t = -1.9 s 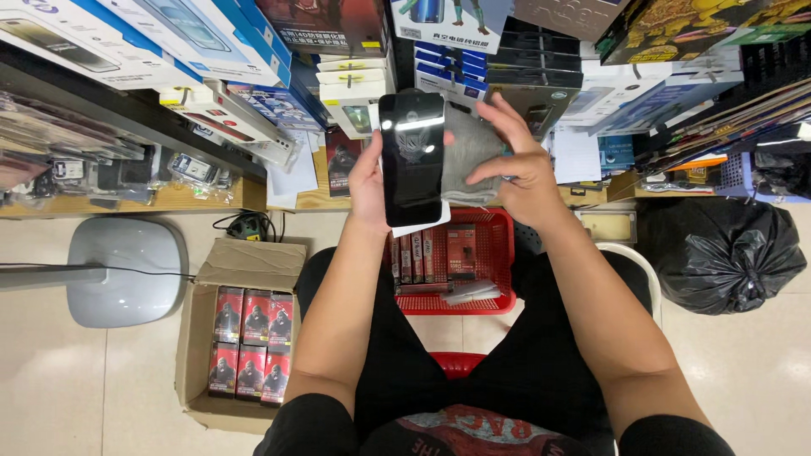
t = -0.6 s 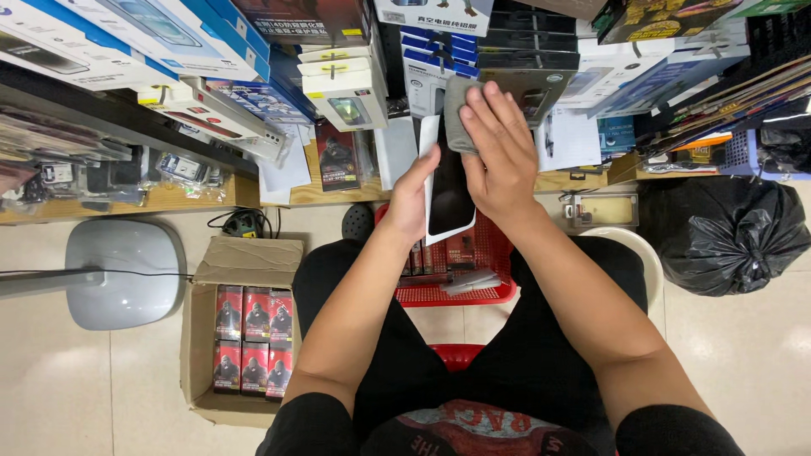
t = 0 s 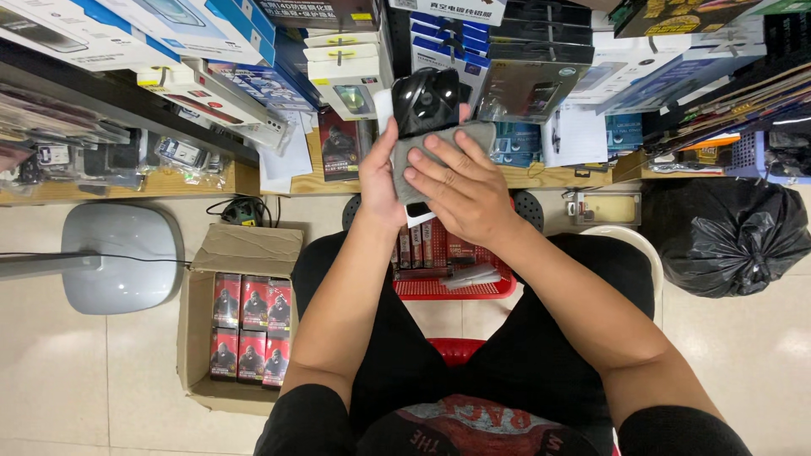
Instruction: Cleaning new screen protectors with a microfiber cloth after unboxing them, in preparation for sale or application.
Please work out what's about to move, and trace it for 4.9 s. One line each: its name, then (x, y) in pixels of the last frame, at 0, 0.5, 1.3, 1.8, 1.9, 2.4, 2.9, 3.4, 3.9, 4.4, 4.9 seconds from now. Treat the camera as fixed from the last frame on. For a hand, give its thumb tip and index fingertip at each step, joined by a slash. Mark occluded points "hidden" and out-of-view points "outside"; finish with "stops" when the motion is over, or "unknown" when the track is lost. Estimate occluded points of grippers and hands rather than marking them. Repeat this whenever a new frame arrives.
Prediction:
black screen protector with wing logo: (424, 122) (395, 127) (452, 155) (451, 171) (450, 166) (430, 122) (381, 123) (376, 122) (459, 166) (463, 174) (453, 169)
white paper sleeve: (385, 114) (358, 135) (419, 142) (428, 137) (420, 137) (391, 123) (348, 137) (347, 144) (427, 162) (436, 151) (421, 146)
gray microfiber cloth: (431, 155) (413, 207) (523, 115) (473, 116) (473, 111) (440, 152) (408, 200) (438, 217) (514, 132) (510, 121) (489, 135)
left hand: (389, 119)/(437, 108) (352, 109)/(412, 84) (429, 131)/(474, 111) (434, 142)/(461, 116) (428, 141)/(459, 115) (397, 131)/(430, 120) (338, 108)/(395, 76) (335, 105)/(382, 67) (432, 148)/(454, 128) (444, 154)/(468, 130) (429, 148)/(454, 135)
right hand: (426, 185)/(404, 171) (410, 228)/(394, 218) (534, 104)/(539, 96) (474, 143)/(464, 115) (478, 139)/(470, 111) (428, 187)/(409, 168) (404, 228)/(386, 222) (457, 195)/(444, 182) (518, 106)/(530, 102) (512, 109)/(528, 108) (486, 127)/(506, 119)

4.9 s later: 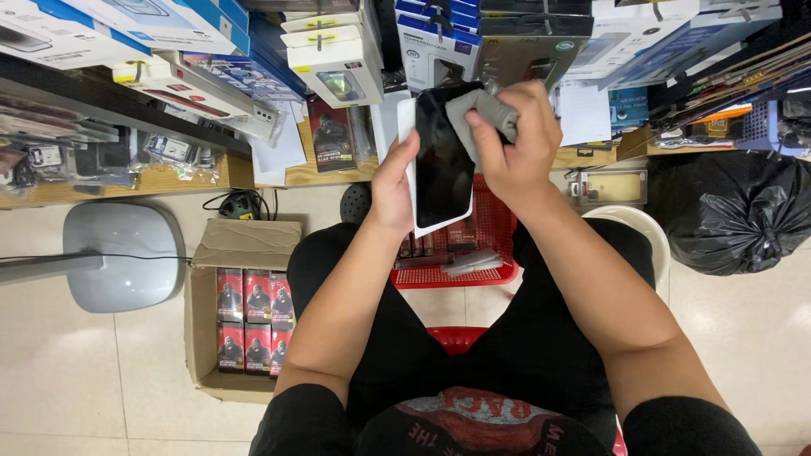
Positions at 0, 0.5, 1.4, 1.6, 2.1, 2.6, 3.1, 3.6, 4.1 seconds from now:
black screen protector with wing logo: (444, 157) (457, 173) (395, 129) (395, 127) (439, 180) (391, 126) (349, 106) (444, 199) (396, 118)
white paper sleeve: (408, 133) (433, 167) (360, 145) (364, 147) (414, 161) (367, 151) (324, 134) (426, 187) (366, 145)
gray microfiber cloth: (479, 119) (477, 116) (406, 212) (426, 190) (453, 121) (419, 142) (429, 187) (449, 120) (412, 162)
left hand: (416, 135)/(443, 120) (444, 141)/(463, 113) (354, 106)/(412, 74) (362, 107)/(413, 75) (424, 135)/(444, 103) (357, 110)/(405, 83) (309, 96)/(349, 48) (429, 140)/(443, 108) (357, 112)/(410, 77)
right hand: (475, 110)/(496, 102) (474, 105)/(488, 96) (416, 202)/(402, 198) (425, 186)/(438, 169) (452, 137)/(443, 114) (422, 169)/(404, 146) (442, 170)/(436, 158) (436, 147)/(435, 126) (409, 210)/(389, 193)

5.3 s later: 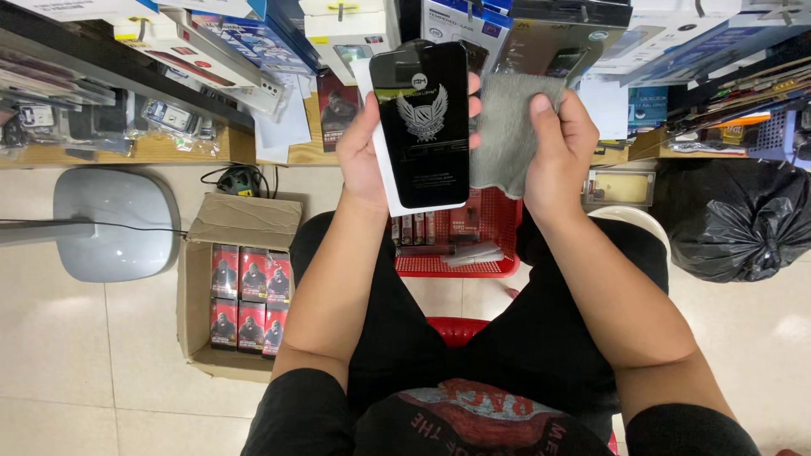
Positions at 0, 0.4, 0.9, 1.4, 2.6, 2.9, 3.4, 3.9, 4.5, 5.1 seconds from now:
black screen protector with wing logo: (427, 127) (402, 105) (402, 109) (431, 130) (400, 127) (363, 110) (377, 106) (381, 105) (378, 105) (388, 98)
white paper sleeve: (381, 146) (366, 133) (364, 132) (385, 146) (363, 144) (333, 136) (347, 136) (321, 44) (357, 139) (391, 144)
gray microfiber cloth: (509, 132) (478, 141) (491, 114) (467, 116) stops
left hand: (375, 96)/(453, 69) (352, 79)/(418, 47) (355, 81)/(417, 52) (384, 94)/(459, 77) (340, 71)/(389, 31) (300, 68)/(348, 25) (307, 69)/(366, 20) (307, 66)/(341, 30) (304, 78)/(321, 38) (307, 85)/(331, 56)
right hand: (540, 101)/(530, 112) (502, 103)/(502, 111) (501, 112)/(519, 107) (511, 117)/(510, 43) (456, 207)/(428, 123) (454, 233)/(420, 154) (485, 123)/(488, 139) (460, 141)/(466, 142) (436, 171)/(452, 114) (434, 173)/(455, 100)

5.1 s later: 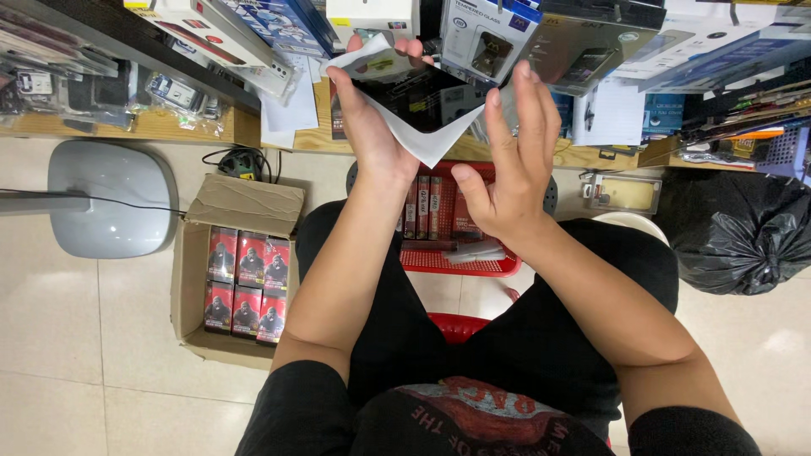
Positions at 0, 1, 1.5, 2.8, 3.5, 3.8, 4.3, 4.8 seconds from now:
black screen protector with wing logo: (414, 89) (411, 92) (438, 115) (506, 129) (531, 138) (581, 124) (529, 142) (426, 92)
white paper sleeve: (413, 137) (401, 122) (431, 134) (488, 122) (465, 112) (451, 105) (472, 159) (377, 47)
left hand: (332, 70)/(358, 41) (340, 42)/(357, 17) (434, 71)/(436, 30) (529, 152)/(487, 46) (458, 124)/(468, 43) (442, 95)/(471, 76) (484, 117)/(543, 129) (374, 73)/(458, 52)
right hand: (460, 170)/(490, 96) (453, 196)/(446, 139) (449, 169)/(446, 116) (514, 101)/(497, 71) (570, 82)/(524, 44) (677, 58)/outside (619, 71)/(562, 40) (513, 117)/(527, 134)

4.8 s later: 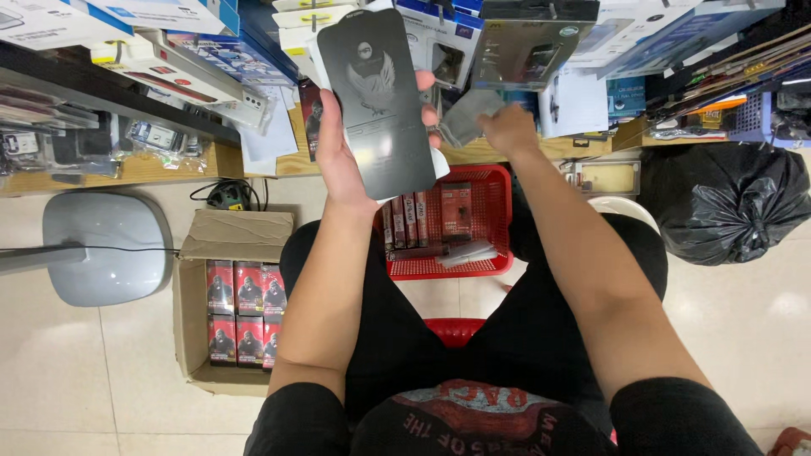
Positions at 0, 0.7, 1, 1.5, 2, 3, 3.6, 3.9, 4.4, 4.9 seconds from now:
black screen protector with wing logo: (378, 105) (386, 113) (409, 122) (442, 134) (431, 135) (395, 100) (448, 150) (443, 150) (434, 140) (384, 106)
white paper sleeve: (324, 70) (329, 72) (359, 87) (410, 86) (393, 90) (341, 64) (422, 101) (408, 107) (391, 99) (321, 67)
gray microfiber cloth: (470, 117) (467, 122) (509, 74) (475, 76) (465, 87) (413, 171) (503, 82) (501, 88) (487, 102) (433, 177)
left hand: (325, 94)/(403, 64) (319, 90)/(430, 77) (346, 87)/(450, 94) (415, 112)/(463, 101) (400, 118)/(440, 93) (352, 93)/(418, 71) (430, 127)/(455, 105) (420, 140)/(428, 115) (402, 133)/(424, 105) (338, 102)/(402, 64)
right hand: (480, 117)/(495, 133) (457, 130)/(459, 124) (522, 69)/(525, 53) (496, 101)/(493, 68) (492, 113)/(465, 80) (413, 186)/(390, 175) (499, 68)/(513, 66) (491, 77)/(512, 70) (486, 91)/(506, 88) (432, 162)/(452, 159)

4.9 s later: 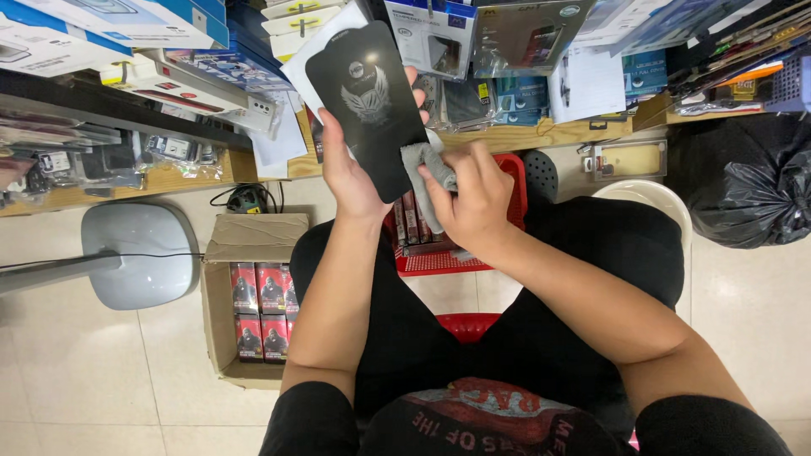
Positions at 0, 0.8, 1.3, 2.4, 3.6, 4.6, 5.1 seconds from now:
black screen protector with wing logo: (371, 111) (431, 136) (366, 109) (421, 130) (445, 156) (425, 126) (404, 100)
white paper sleeve: (304, 79) (384, 100) (301, 78) (365, 90) (404, 106) (380, 93) (350, 88)
gray microfiber cloth: (428, 180) (471, 99) (431, 178) (461, 121) (449, 111) (502, 75) (422, 141)
left hand: (324, 113)/(388, 67) (397, 133)/(416, 108) (321, 107)/(379, 61) (383, 126)/(410, 100) (418, 128)/(448, 104) (398, 110)/(438, 80) (371, 112)/(409, 102)
right hand: (427, 164)/(448, 159) (474, 86)/(492, 81) (430, 165)/(449, 149) (465, 103)/(479, 98) (459, 95)/(452, 83) (497, 76)/(504, 56) (408, 172)/(386, 158)

